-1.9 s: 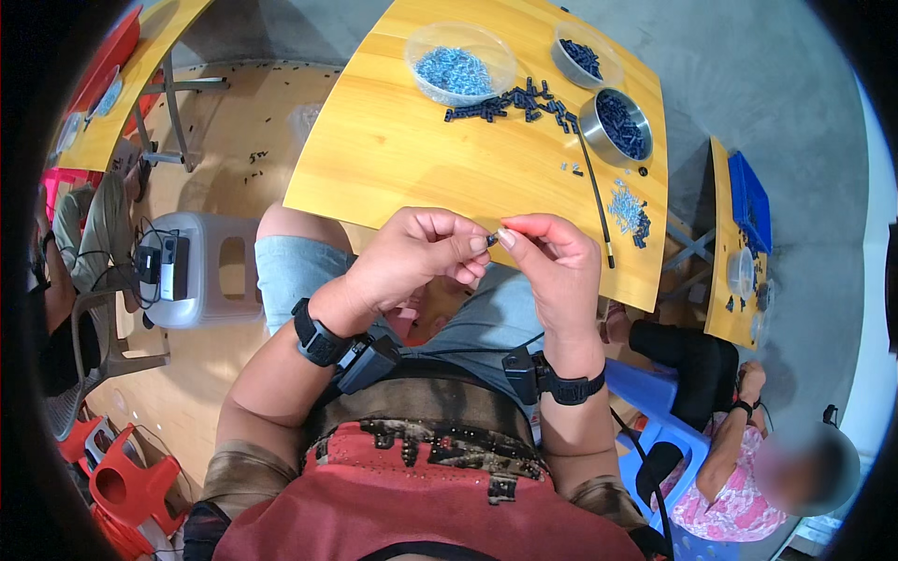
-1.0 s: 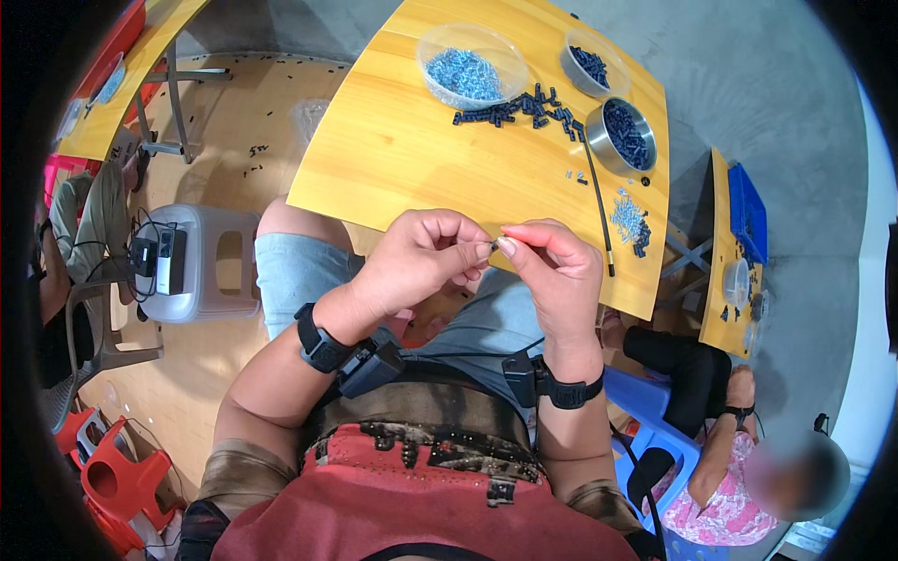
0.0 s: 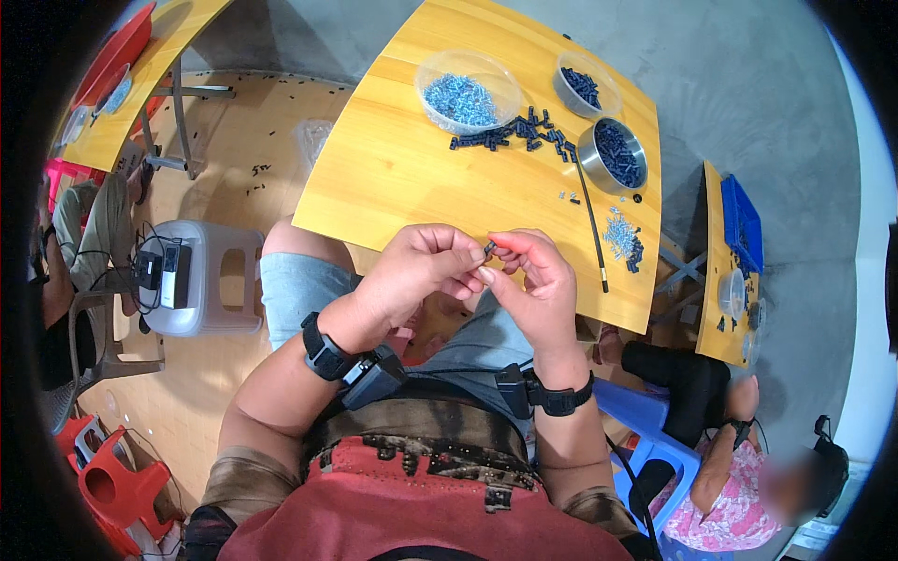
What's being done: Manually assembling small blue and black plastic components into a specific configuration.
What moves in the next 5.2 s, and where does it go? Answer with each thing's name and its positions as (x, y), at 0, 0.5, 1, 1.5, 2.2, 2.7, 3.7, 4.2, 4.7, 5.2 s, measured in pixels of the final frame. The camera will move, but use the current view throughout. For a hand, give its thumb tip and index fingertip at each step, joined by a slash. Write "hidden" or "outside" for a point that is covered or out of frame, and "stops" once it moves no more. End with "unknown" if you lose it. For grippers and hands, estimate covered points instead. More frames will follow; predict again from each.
black plastic sleeve: (488, 250) (490, 253) (495, 254) (490, 262) (493, 276) (483, 285) hidden hidden hidden hidden
left hand: (476, 253)/(482, 262) (472, 243)/(484, 255) (480, 256)/(489, 261) (478, 254)/(488, 263) (483, 277)/(488, 280) (477, 285)/(483, 293) (478, 285)/(482, 298) (472, 286)/(479, 294) (477, 285)/(485, 300) (474, 296)/(484, 303)
right hand: (485, 273)/(494, 244) (481, 273)/(501, 240) (486, 275)/(500, 244) (484, 281)/(500, 253) (489, 295)/(502, 269) (486, 302)/(495, 298) (487, 307)/(491, 303) (483, 305)/(492, 300) (484, 308)/(495, 300) (486, 307)/(498, 295)

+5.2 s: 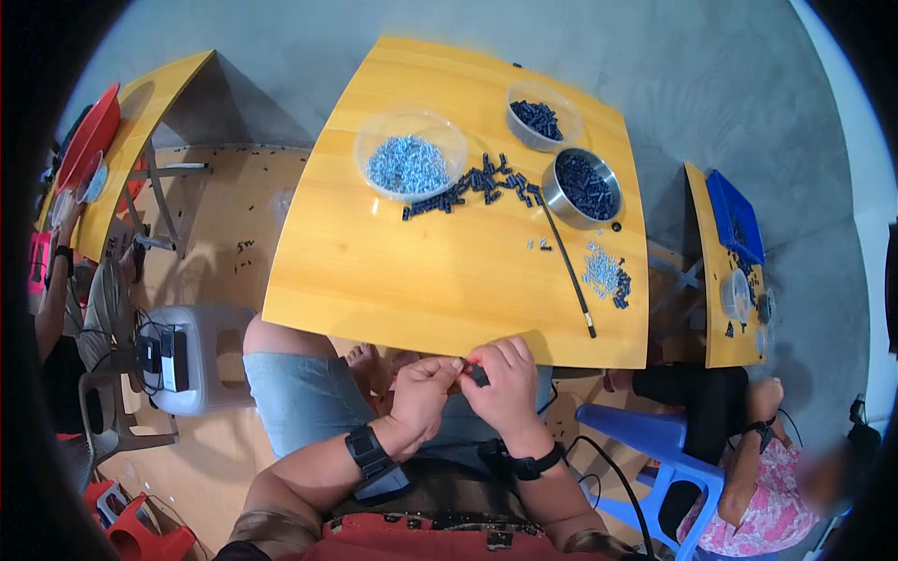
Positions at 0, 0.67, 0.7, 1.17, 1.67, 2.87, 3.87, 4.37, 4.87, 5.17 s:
black plastic sleeve: hidden hidden hidden hidden hidden hidden hidden (443, 287) (449, 317) (466, 331)
left hand: (454, 364)/(465, 369) (466, 372)/(477, 382) (469, 377)/(480, 385) (476, 383)/(492, 402) (470, 382)/(480, 390) (416, 315)/(429, 325) (403, 287)/(414, 294) (426, 292)/(432, 289) (437, 322)/(445, 314) (451, 336)/(459, 323)
right hand: (466, 374)/(475, 363) (473, 387)/(475, 366) (476, 391)/(477, 369) (490, 410)/(499, 387) (584, 369)/(593, 363) (502, 253)/(505, 250) (500, 212)/(502, 208) (455, 297)/(459, 289) (464, 330)/(466, 318) (479, 343)/(480, 333)

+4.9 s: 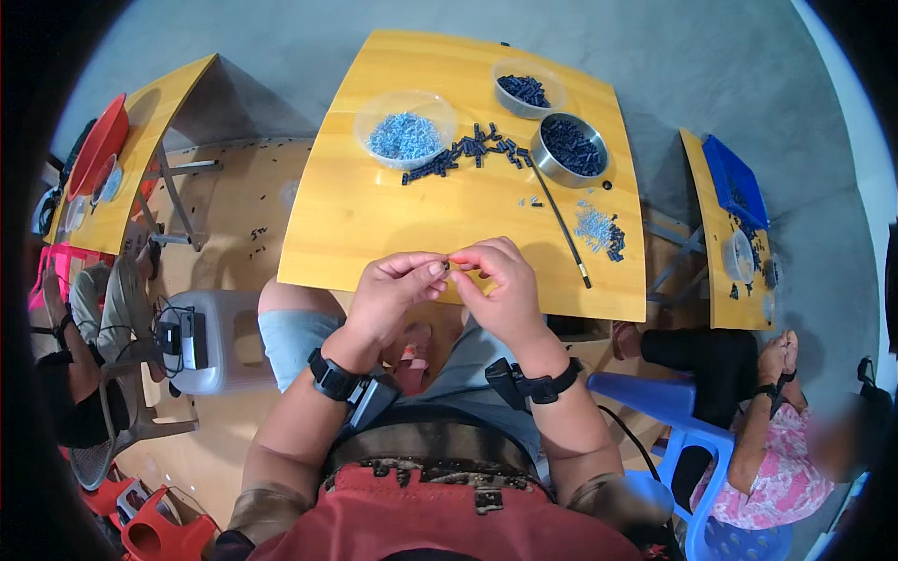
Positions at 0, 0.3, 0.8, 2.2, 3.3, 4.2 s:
black plastic sleeve: (445, 265) (461, 276) (454, 282) (448, 276) (427, 239) (427, 237)
left hand: (434, 270)/(442, 264) (447, 282)/(455, 272) (441, 285)/(453, 279) (439, 278)/(446, 279) (418, 246)/(423, 244) (420, 244)/(424, 243)
right hand: (458, 276)/(459, 263) (473, 287)/(473, 277) (465, 287)/(463, 275) (451, 294)/(451, 273) (527, 204)/(528, 204) (524, 213)/(526, 207)

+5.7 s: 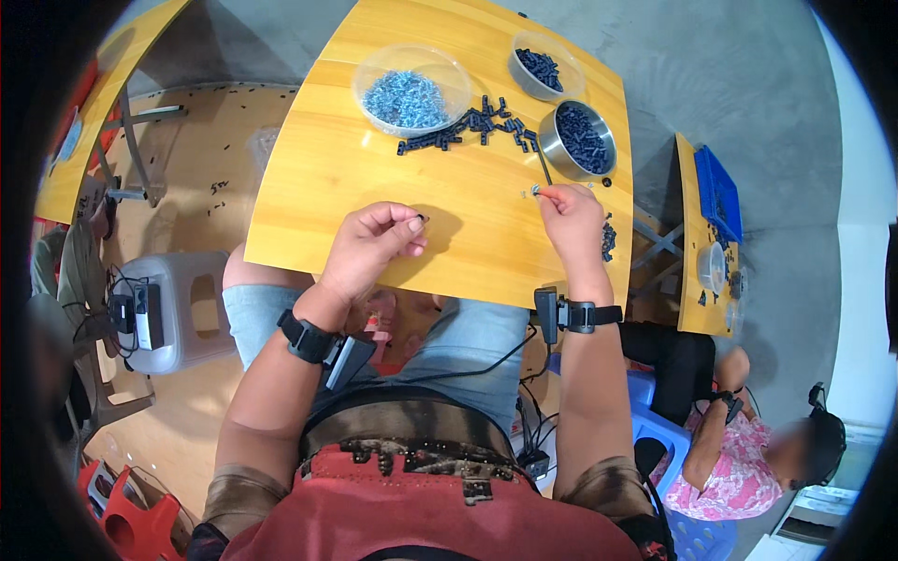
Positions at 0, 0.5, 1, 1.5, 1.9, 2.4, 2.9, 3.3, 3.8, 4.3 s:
black plastic sleeve: (424, 217) (422, 218) (423, 217) (445, 260) (445, 283) (448, 292) (457, 301) (462, 310) (465, 317) (468, 316)
small light blue plastic insert: (523, 194) (502, 215) (478, 239) (456, 289) (458, 316) (460, 319) (473, 318) (472, 328) (471, 335) hidden
left hand: (412, 226)/(417, 222) (414, 226)/(417, 224) (412, 226)/(417, 223) (435, 269)/(441, 264) (441, 296)/(441, 285) (441, 303)/(444, 293) (447, 312)/(453, 301) (452, 321)/(460, 310) (454, 324)/(460, 317) (457, 325)/(462, 320)
right hand: (544, 201)/(545, 198) (522, 200)/(525, 200) (473, 243)/(478, 240) (454, 284)/(459, 273) (456, 304)/(460, 293) (453, 316)/(456, 306) (475, 307)/(475, 303) (477, 317)/(480, 311) (478, 324)/(482, 318) (480, 325)/(481, 319)

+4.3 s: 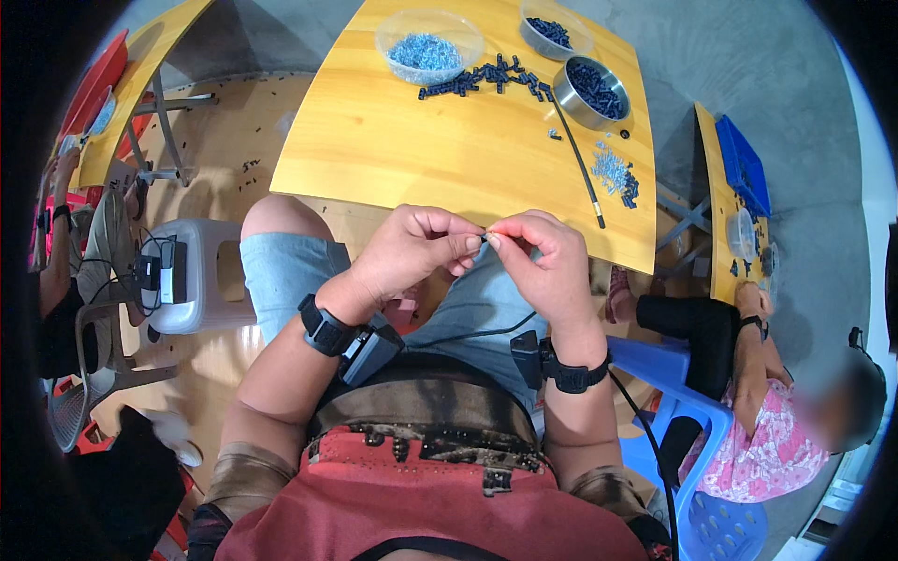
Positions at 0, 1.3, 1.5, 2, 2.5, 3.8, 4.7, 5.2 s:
black plastic sleeve: (484, 236) hidden hidden (470, 192) (468, 172) (474, 196) (480, 204) (482, 205)
small black plastic pin: (556, 137) (556, 137) (556, 137) (556, 137) (555, 142) hidden hidden (491, 220)
left hand: (473, 244)/(479, 243) (470, 224)/(475, 228) (462, 220)/(468, 224) (461, 194)/(465, 201) (461, 176)/(463, 183) (467, 202)/(467, 202) (473, 213)/(476, 208) (474, 214)/(476, 210)
right hand: (497, 244)/(498, 237) (479, 238)/(487, 225) (474, 227)/(480, 220) (531, 182)/(536, 168) (560, 151)/(561, 146) (491, 221)/(491, 211) (492, 229)/(494, 220) (489, 231)/(491, 223)

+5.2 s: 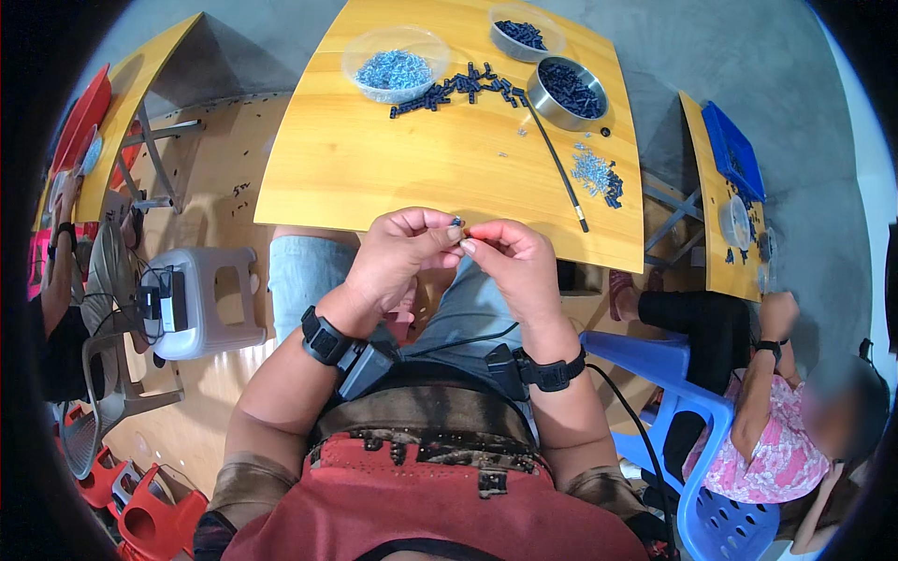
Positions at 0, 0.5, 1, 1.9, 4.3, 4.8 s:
black plastic sleeve: (456, 222) (472, 238) (476, 240) (464, 232) (457, 235) (456, 230)
small black plastic pin: (466, 236) (484, 233) (480, 233) (465, 227) (458, 230) (457, 223)
small light blue plastic insert: (457, 220) (476, 236) (479, 238) (467, 230) hidden hidden
left hand: (448, 231)/(451, 226) (461, 249)/(467, 243) (462, 246)/(469, 247) (458, 240)/(462, 244) (450, 246)/(455, 247) (446, 242)/(453, 245)
right hand: (466, 247)/(468, 238) (491, 239)/(492, 223) (488, 243)/(487, 227) (480, 234)/(476, 221) (467, 238)/(466, 227) (463, 240)/(461, 221)

